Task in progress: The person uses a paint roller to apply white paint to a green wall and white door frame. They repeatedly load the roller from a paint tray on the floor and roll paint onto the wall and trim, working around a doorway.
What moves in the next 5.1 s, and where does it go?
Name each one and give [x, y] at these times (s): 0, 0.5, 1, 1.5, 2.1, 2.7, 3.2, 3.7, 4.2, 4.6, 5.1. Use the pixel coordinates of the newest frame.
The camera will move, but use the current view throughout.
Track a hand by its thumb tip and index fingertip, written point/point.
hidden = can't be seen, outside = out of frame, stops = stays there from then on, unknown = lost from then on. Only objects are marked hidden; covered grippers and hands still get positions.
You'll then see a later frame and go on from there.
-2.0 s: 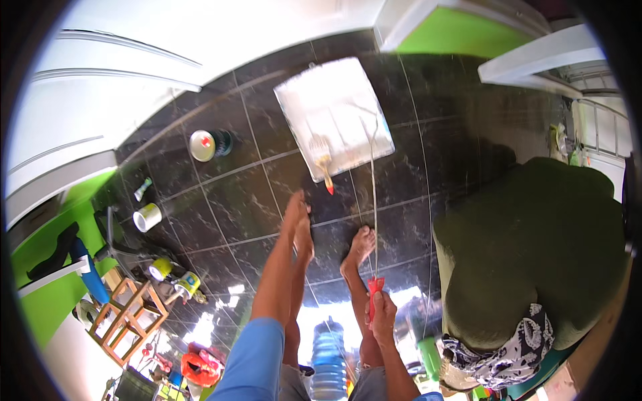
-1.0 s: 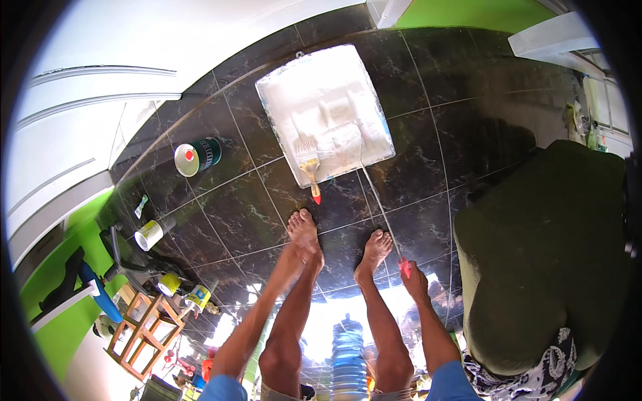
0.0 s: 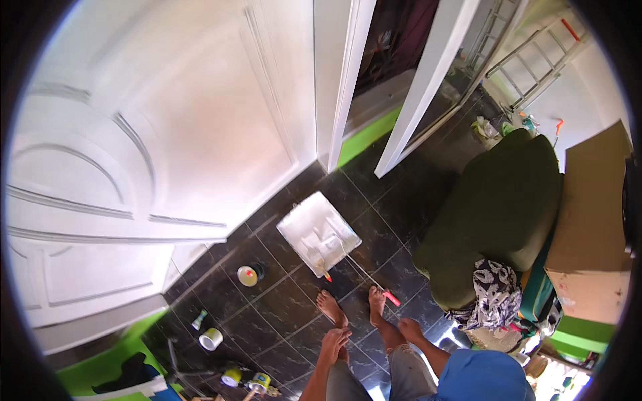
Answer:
left hand: [337, 330]/[342, 331] [275, 346]/[282, 345] [289, 249]/[306, 247] [315, 173]/[329, 183] [309, 298]/[312, 300] [314, 282]/[314, 281] [303, 303]/[306, 308] [327, 287]/[323, 286] [354, 238]/[349, 237] [377, 214]/[370, 210] [377, 208]/[376, 220]
right hand: [398, 322]/[399, 323] [405, 314]/[405, 312] [412, 306]/[409, 305] [445, 234]/[435, 241] [425, 254]/[421, 265] [428, 250]/[425, 256] [424, 254]/[424, 257] [442, 225]/[439, 236] [464, 204]/[457, 211] [483, 192]/[477, 199] [497, 195]/[489, 200]

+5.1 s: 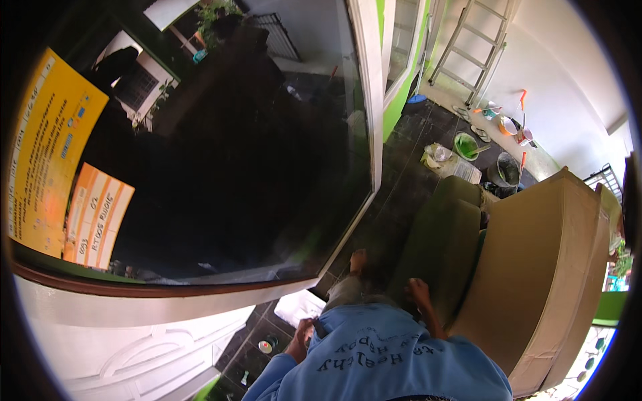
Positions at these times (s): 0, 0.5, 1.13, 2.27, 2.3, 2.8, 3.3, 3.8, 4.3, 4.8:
long paint roller with red handle: [331, 332] [331, 332] [331, 332] [331, 332] [331, 332] [345, 321] [345, 322] [322, 326] [317, 316] [321, 320]
left hand: [310, 316]/[314, 320] [316, 343]/[319, 341] [321, 360]/[324, 361] [330, 384]/[328, 384] [330, 383]/[328, 384] [326, 380]/[323, 377] [326, 381]/[324, 378] [336, 381]/[330, 377] stops
right hand: [411, 280]/[408, 282] [414, 272]/[404, 275] [413, 272]/[404, 274] [352, 354]/[354, 355] [353, 355]/[355, 356] [370, 341]/[373, 333] [372, 340]/[374, 339] [348, 342]/[349, 340] [338, 329]/[338, 324] [346, 333]/[345, 329]

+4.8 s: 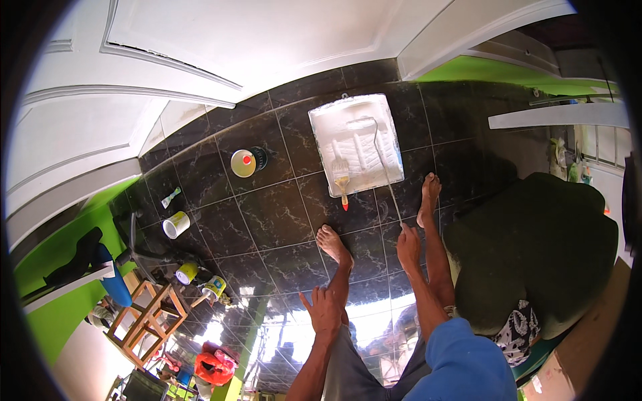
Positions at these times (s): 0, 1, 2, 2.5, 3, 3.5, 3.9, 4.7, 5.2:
long paint roller with red handle: [388, 182] [389, 189] [478, 283] hidden hidden hidden hidden hidden hidden
left hand: [336, 304]/[331, 292] [336, 303]/[335, 292] [498, 338]/[503, 311] unknown
right hand: [403, 233]/[403, 224] [405, 242]/[405, 233] [483, 382]/[473, 378] unknown

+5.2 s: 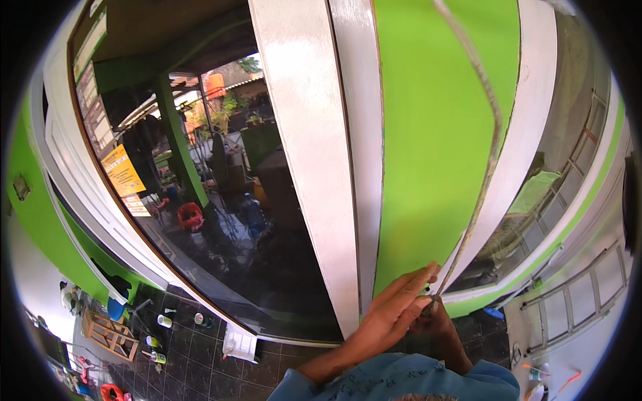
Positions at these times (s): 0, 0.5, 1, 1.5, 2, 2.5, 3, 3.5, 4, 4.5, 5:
long paint roller with red handle: [494, 155] [381, 172] [357, 209] [346, 234] [333, 240] [331, 268] [318, 219] [320, 176] [326, 131] [345, 90] [322, 145]
left hand: [425, 299]/[433, 262] [437, 277]/[433, 260] [441, 269]/[432, 248] [419, 271]/[405, 255] [401, 270]/[389, 257] [401, 293]/[392, 285] [394, 259]/[383, 250] [396, 220]/[381, 210] [398, 176]/[374, 168] [404, 122]/[372, 119] [395, 188]/[373, 181]
right hand: [434, 302]/[413, 322] [432, 297]/[417, 319] [438, 307]/[428, 304] [425, 315]/[418, 302] [413, 315]/[408, 298] [412, 326]/[408, 313] [407, 308]/[403, 292] [406, 287]/[403, 271] [401, 280]/[399, 258] [408, 270]/[405, 244] [398, 288]/[396, 267]

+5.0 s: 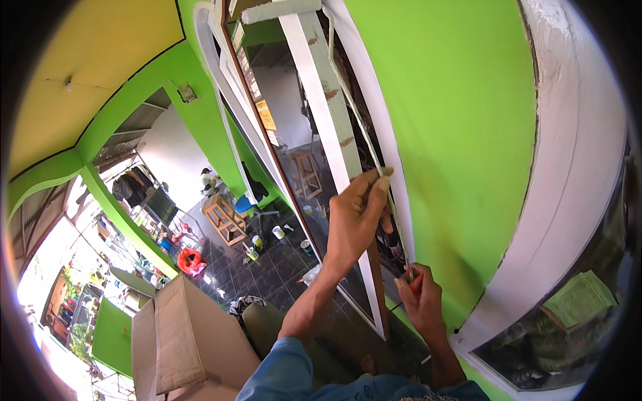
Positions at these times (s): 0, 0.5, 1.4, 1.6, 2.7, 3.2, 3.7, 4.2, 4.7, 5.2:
long paint roller with red handle: [365, 135] [385, 207] [396, 240] [394, 235] [403, 268] [395, 240] [399, 283] [410, 321] [410, 321] [402, 296]
left hand: [384, 181]/[388, 174] [404, 263]/[406, 260] [410, 289]/[408, 287] [409, 279]/[409, 276] [413, 300]/[409, 305] [409, 275]/[408, 277] [415, 307]/[413, 311] [419, 333]/[416, 339] [421, 335]/[418, 341] [417, 318]/[413, 321]
right hand: [396, 284]/[410, 268] [409, 319]/[417, 309] [413, 332]/[422, 323] [411, 330]/[421, 321] [415, 350]/[425, 342] [415, 337]/[425, 327] [422, 358]/[430, 349] [431, 375]/[438, 368] [433, 380]/[439, 371] [423, 364]/[433, 353]

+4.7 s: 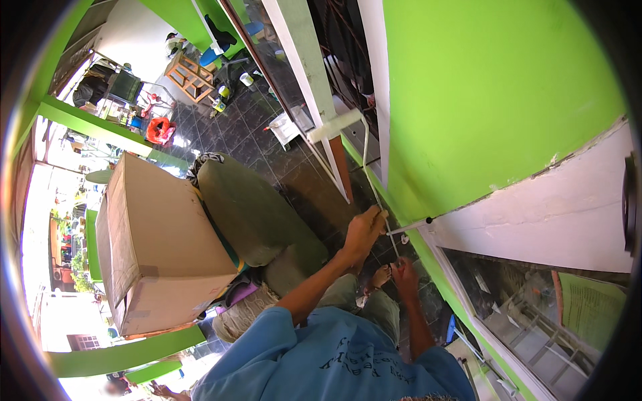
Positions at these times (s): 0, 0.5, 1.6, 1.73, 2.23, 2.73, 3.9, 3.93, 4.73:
long paint roller with red handle: [374, 190] [366, 158] [388, 222] [388, 223] [389, 230] [390, 234] [393, 233] [393, 233] [391, 239]
left hand: [385, 214]/[380, 221] [380, 193]/[376, 196] [395, 234]/[397, 239] [397, 234]/[400, 239] [396, 238]/[399, 244] [394, 235]/[398, 242] [392, 228]/[396, 235] [391, 227]/[396, 234] [390, 230]/[394, 239]
right hand: [392, 268]/[401, 259] [384, 249]/[396, 238] [416, 291]/[422, 287] [420, 293]/[427, 289] [422, 306]/[429, 302] [426, 305]/[434, 304] [432, 291]/[440, 289] [432, 289]/[439, 288] [425, 302]/[434, 301]

